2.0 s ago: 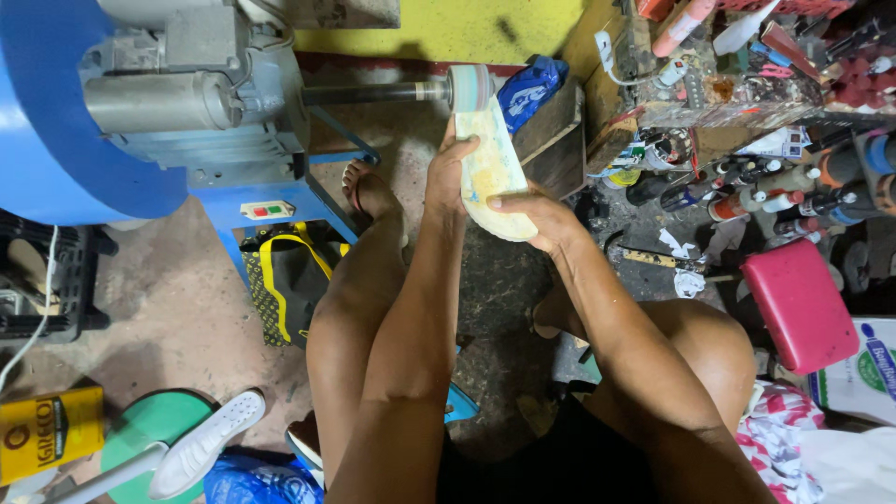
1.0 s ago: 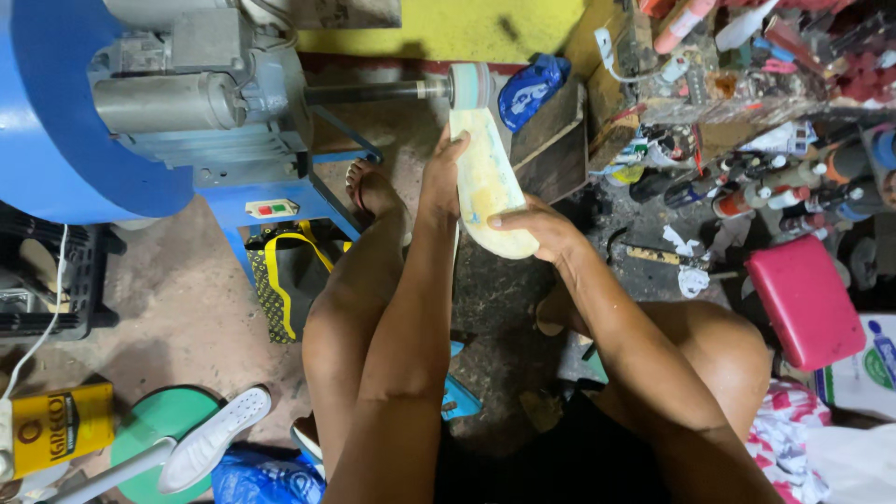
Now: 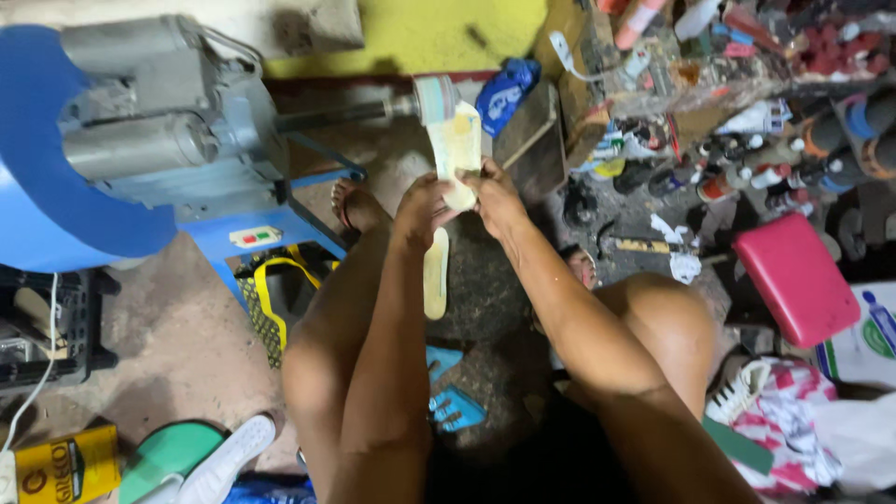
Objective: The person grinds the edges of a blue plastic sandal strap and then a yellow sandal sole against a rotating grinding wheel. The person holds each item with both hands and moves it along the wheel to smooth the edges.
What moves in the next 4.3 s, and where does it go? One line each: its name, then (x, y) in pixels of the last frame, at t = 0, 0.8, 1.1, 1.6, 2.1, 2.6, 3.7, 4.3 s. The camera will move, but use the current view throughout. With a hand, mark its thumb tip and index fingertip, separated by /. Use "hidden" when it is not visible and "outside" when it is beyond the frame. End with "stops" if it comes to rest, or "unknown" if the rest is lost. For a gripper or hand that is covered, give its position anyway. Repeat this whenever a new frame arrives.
pale yellow sandal sole: (456, 154) (423, 139) (431, 153) (421, 154) (413, 146) (422, 162) (443, 167) (438, 138)
left hand: (446, 174)/(447, 160) (390, 122)/(419, 113) (397, 141)/(424, 129) (386, 126)/(403, 118) (373, 122)/(394, 109) (386, 137)/(409, 125) (396, 139)/(429, 124) (397, 100)/(427, 76)
right hand: (445, 160)/(449, 144) (435, 148)/(425, 128) (442, 173)/(435, 149) (429, 163)/(424, 148) (429, 157)/(427, 128) (439, 181)/(434, 146) (455, 183)/(449, 153) (444, 139)/(440, 114)

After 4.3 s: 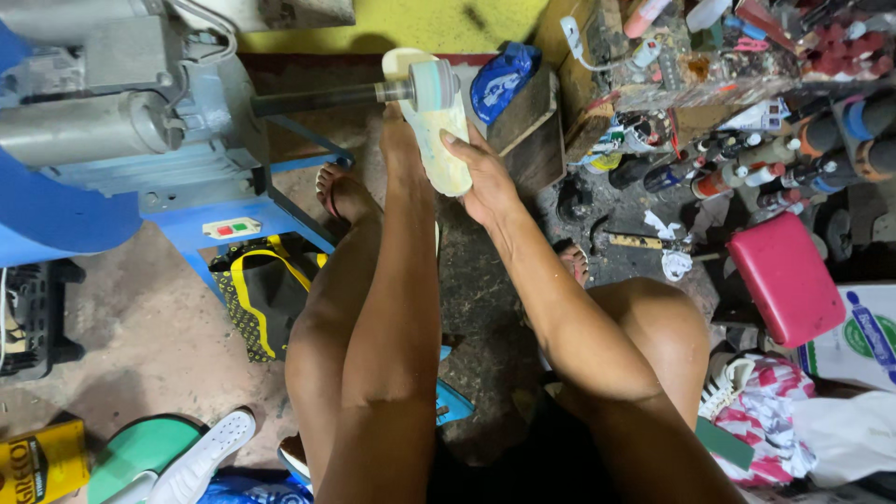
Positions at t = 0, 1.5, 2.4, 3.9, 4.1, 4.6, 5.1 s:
pale yellow sandal sole: (433, 126) (434, 156) (454, 193) (385, 112) (386, 106) (393, 114) (409, 144)
left hand: (390, 83)/(422, 58) (377, 108)/(414, 93) (416, 129)/(423, 126) (351, 99)/(378, 86) (355, 91)/(390, 83) (362, 109)/(392, 101) (376, 140)/(403, 130)
right hand: (440, 129)/(435, 100) (449, 175)/(438, 145) (464, 213)/(457, 197) (411, 134)/(405, 116) (415, 122)/(418, 101) (424, 150)/(423, 122) (437, 198)/(437, 163)

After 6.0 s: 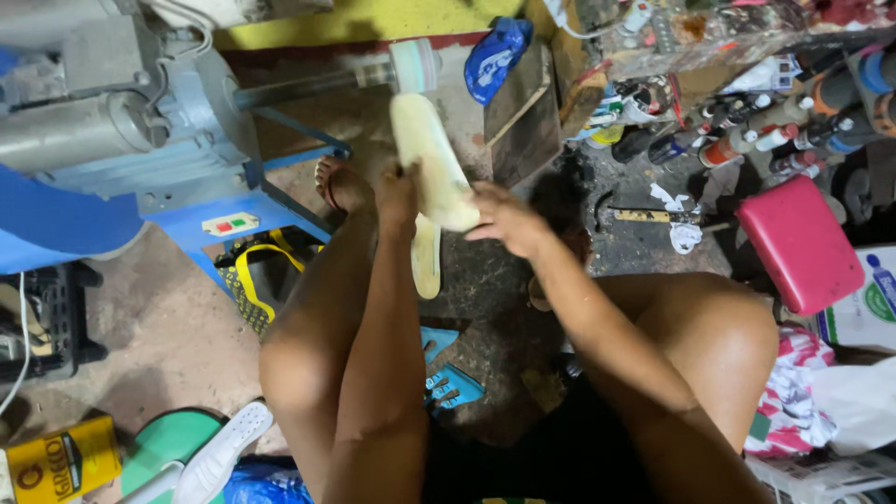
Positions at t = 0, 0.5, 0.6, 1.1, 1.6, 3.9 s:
pale yellow sandal sole: (435, 162) (382, 100) (378, 93) (369, 67) (385, 103) (475, 258)
second pale yellow sandal sole: (426, 256) (426, 256) (426, 256) (426, 256) (426, 256) (461, 259)
left hand: (422, 149)/(423, 156) (352, 102)/(382, 94) (346, 100)/(380, 93) (338, 89)/(370, 83) (355, 116)/(378, 106) unknown
right hand: (467, 186)/(466, 176) (401, 131)/(399, 115) (398, 122)/(396, 107) (397, 116)/(395, 99) (414, 151)/(411, 132) (460, 271)/(464, 264)

